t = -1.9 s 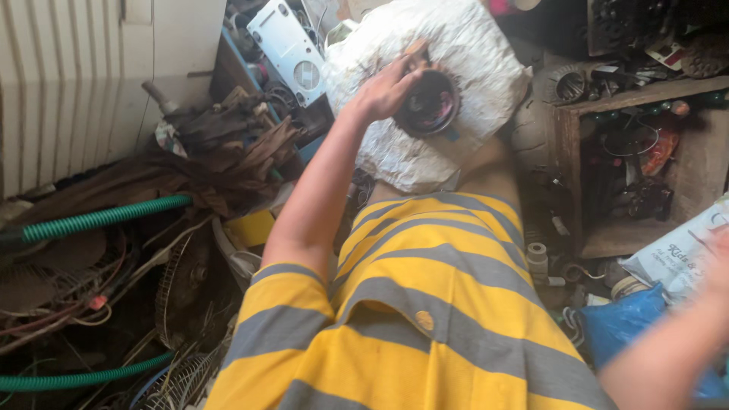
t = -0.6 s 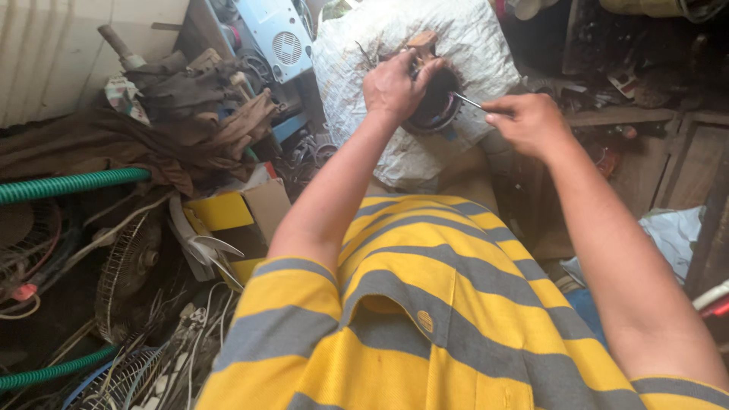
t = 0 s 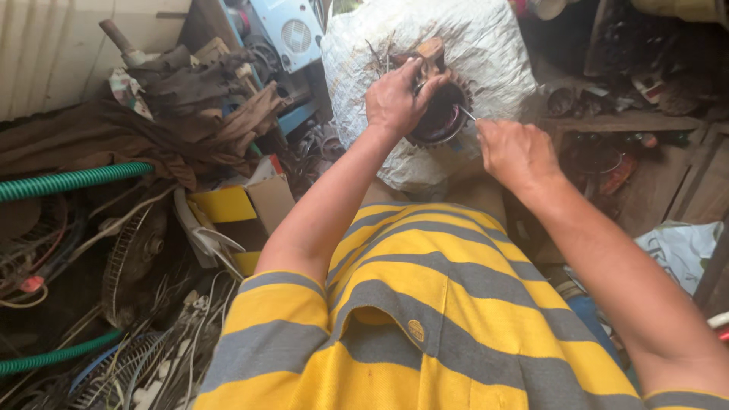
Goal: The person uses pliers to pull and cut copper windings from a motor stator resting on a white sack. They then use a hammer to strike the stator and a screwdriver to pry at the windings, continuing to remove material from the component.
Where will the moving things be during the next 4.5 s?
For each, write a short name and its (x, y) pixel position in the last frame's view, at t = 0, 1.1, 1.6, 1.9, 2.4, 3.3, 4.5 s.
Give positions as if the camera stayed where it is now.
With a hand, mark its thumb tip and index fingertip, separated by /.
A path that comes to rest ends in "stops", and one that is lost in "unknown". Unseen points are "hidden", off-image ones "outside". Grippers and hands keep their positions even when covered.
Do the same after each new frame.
round finned motor stator: (435, 106) (418, 93) (408, 99) (410, 100) (404, 102) (427, 107) (419, 100)
red-handled screwdriver: (475, 121) (445, 91) (429, 104) (443, 93) (430, 89) (433, 155) (472, 157)
left hand: (444, 78)/(420, 57) (422, 133)/(375, 50) (395, 145)/(382, 62) (401, 147)/(381, 65) (397, 120)/(379, 67) (389, 109)/(403, 69) (408, 100)/(396, 75)
right hand: (484, 139)/(483, 127) (439, 127)/(466, 104) (424, 124)/(444, 93) (412, 107)/(431, 61) (401, 105)/(428, 73) (439, 163)/(433, 148) (446, 154)/(468, 134)

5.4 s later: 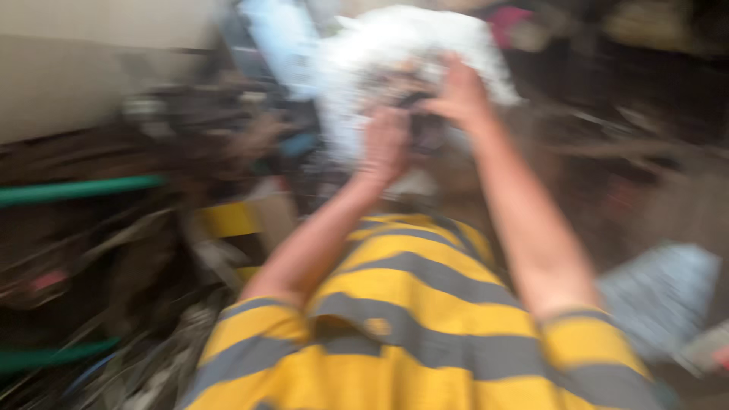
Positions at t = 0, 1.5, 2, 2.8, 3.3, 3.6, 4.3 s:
round finned motor stator: (415, 114) (366, 83) (371, 95) (358, 83) (358, 83) (369, 85) (409, 109)
red-handled screwdriver: hidden (688, 340) (695, 355) (695, 355) (695, 355) (695, 355) hidden
ribbed steel chisel: hidden hidden hidden (690, 390) (682, 394) outside (450, 154)
left hand: (437, 154)/(415, 108) (377, 96)/(356, 85) (377, 88)/(366, 91) (365, 95)/(346, 88) (368, 99)/(348, 87) (375, 109)/(354, 63) (416, 57)/(397, 54)
right hand: (407, 105)/(433, 42) (670, 339)/(690, 342) (673, 113)/(712, 101) (693, 387)/(702, 396) (680, 399)/(678, 404) outside (450, 172)/(463, 164)

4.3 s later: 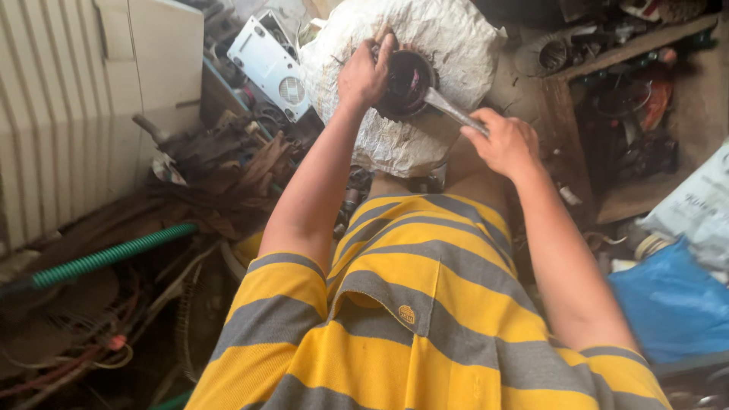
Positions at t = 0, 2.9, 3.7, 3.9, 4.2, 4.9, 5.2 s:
round finned motor stator: (402, 83) (376, 84) (382, 83) (375, 87) (378, 84) (390, 94) (374, 104)
ribbed steel chisel: (458, 113) (442, 113) (451, 107) (443, 108) (451, 108) (431, 112) (421, 118)
ball-peen hammer with wooden handle: hidden hidden (533, 159) (496, 150) (651, 184) (522, 100) (495, 92)
left hand: (391, 28)/(373, 35) (426, 115)/(461, 92) (436, 110)/(464, 82) (423, 109)/(452, 87) (430, 113)/(455, 89) (392, 91)/(352, 58) (360, 108)/(349, 80)
right hand: (464, 130)/(474, 118) outside/(704, 284) (516, 191)/(481, 195) (495, 167)/(464, 173) (589, 214)/(547, 188) (490, 114)/(490, 120) (453, 125)/(469, 129)

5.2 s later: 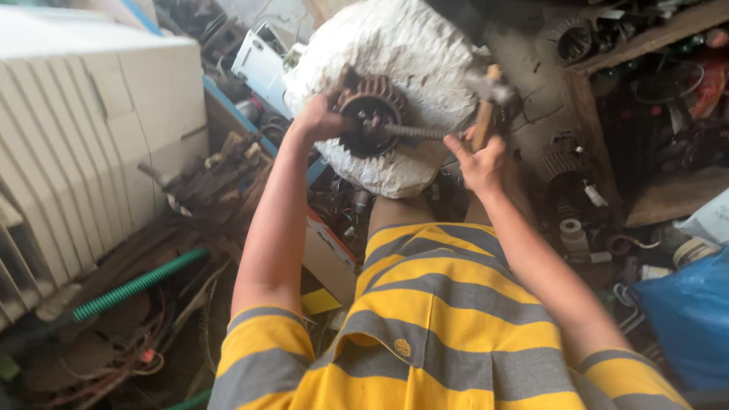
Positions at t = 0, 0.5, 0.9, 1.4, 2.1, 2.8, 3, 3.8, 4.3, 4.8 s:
round finned motor stator: (370, 116) (367, 125) (374, 125) (384, 104) (388, 104) (385, 91) (383, 88) (366, 87) (371, 93) (378, 100)
ribbed steel chisel: (417, 132) (408, 140) (414, 138) (425, 125) (463, 131) (466, 122) (467, 122) (451, 105) (456, 109) (461, 120)
ball-peen hammer with wooden handle: (485, 112) (485, 127) (497, 131) (510, 110) (514, 114) (523, 161) (626, 291) (630, 213) (557, 145) (509, 99)
left hand: (355, 124)/(345, 93) (350, 129)/(342, 110) (354, 124)/(347, 108) (369, 111)/(357, 93) (456, 139)/(479, 109) (455, 117)/(477, 101) (454, 115)/(472, 99) (441, 103)/(447, 88) (443, 105)/(444, 96) (451, 114)/(454, 101)
right hand: (449, 140)/(469, 140) (443, 144)/(451, 148) (456, 146)/(465, 147) (466, 131)/(478, 132) (484, 136)/(493, 139) (517, 188)/(489, 191) (570, 286)/(547, 239) (566, 243)/(524, 219) (591, 260)/(548, 233) (476, 121)/(482, 122)

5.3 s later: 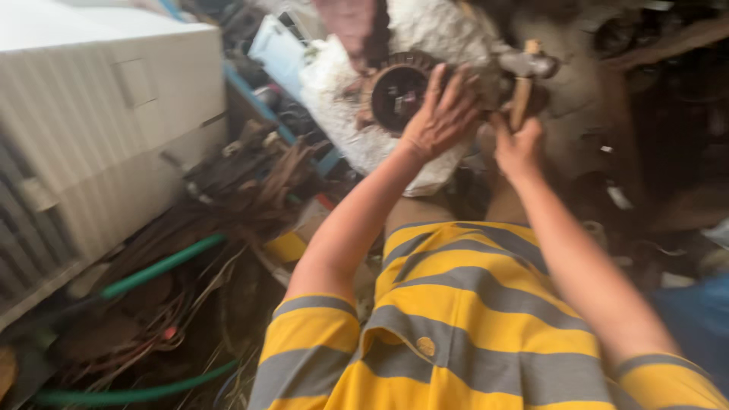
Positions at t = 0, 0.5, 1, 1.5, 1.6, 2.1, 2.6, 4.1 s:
round finned motor stator: (402, 96) (400, 96) (396, 88) (409, 87) (403, 87) (395, 90) (388, 85) (391, 92)
ribbed steel chisel: (481, 115) (473, 117) (474, 110) (482, 104) (475, 106) (476, 105) (469, 115) (439, 112)
ball-peen hammer with wooden handle: (523, 89) (535, 99) (533, 146) (548, 202) (626, 269) (552, 156) (581, 130) (518, 94)
left hand: (476, 121)/(483, 92) (443, 142)/(474, 112) (443, 126)/(472, 104) (439, 129)/(470, 98) (439, 125)/(476, 101) (441, 120)/(473, 99) (439, 116)/(469, 97) (372, 98)/(367, 93)
right hand: (495, 114)/(504, 117) (495, 118)/(504, 124) (523, 172)/(499, 178) (549, 186)/(524, 196) (580, 229)/(546, 229) (550, 196)/(516, 201) (569, 177)/(527, 175) (472, 116)/(480, 121)

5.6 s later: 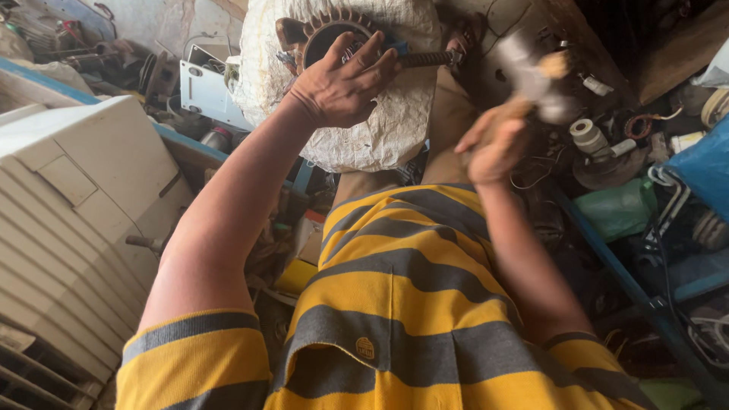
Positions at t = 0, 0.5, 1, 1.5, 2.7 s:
round finned motor stator: (337, 48) (341, 51) (348, 44) (366, 36) (360, 31)
ball-peen hammer with wooden handle: (529, 93) (490, 48) (450, 1) (454, 15) (485, 99)
left hand: (372, 103)/(399, 67) (374, 107)/(394, 71) (385, 96)/(401, 66) (396, 54)/outside (387, 25)/outside
right hand: (513, 117)/(478, 122) (600, 153)/(536, 155) (429, 54)/(441, 23) (451, 36)/(461, 29) (484, 106)/(493, 99)

